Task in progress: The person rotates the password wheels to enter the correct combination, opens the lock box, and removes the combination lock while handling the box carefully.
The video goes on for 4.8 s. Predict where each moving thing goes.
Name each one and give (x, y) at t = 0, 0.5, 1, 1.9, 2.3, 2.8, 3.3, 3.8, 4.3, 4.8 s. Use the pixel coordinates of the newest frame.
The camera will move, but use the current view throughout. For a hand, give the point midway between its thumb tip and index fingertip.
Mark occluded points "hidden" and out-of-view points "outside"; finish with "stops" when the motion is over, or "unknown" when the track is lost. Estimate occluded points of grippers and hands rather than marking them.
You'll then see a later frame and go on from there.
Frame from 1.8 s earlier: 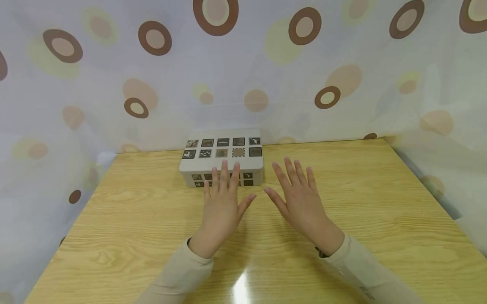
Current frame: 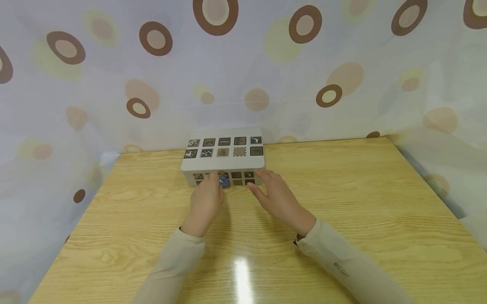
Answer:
right hand: (257, 176) (250, 177) (242, 182) (237, 182) (233, 183) (232, 183) (234, 183) (233, 182) stops

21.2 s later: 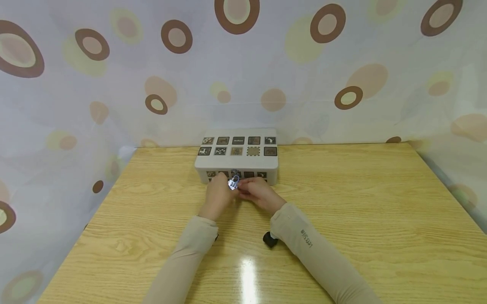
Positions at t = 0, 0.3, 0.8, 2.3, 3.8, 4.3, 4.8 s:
small blue combination padlock: (234, 183) (233, 183) (234, 182) (231, 181) (233, 179) (237, 180) (248, 182)
left hand: (238, 186) (238, 186) (238, 186) (237, 184) (238, 179) (239, 177) (249, 179)
right hand: (243, 184) (243, 184) (243, 184) (241, 186) (243, 182) (247, 182) (258, 182)

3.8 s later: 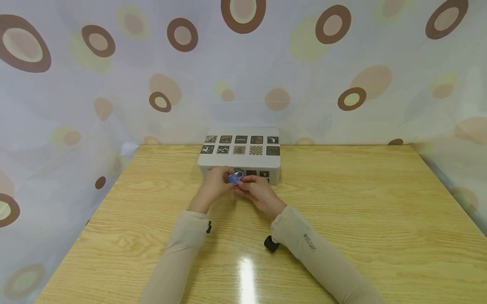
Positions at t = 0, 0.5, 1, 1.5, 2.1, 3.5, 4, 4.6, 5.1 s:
small blue combination padlock: (235, 178) (239, 179) (250, 181) (268, 185) (289, 186) (302, 186) stops
left hand: (240, 178) (241, 176) (252, 178) (269, 184) (290, 186) (305, 190) stops
right hand: (245, 181) (249, 181) (261, 181) (279, 184) (299, 184) (312, 183) stops

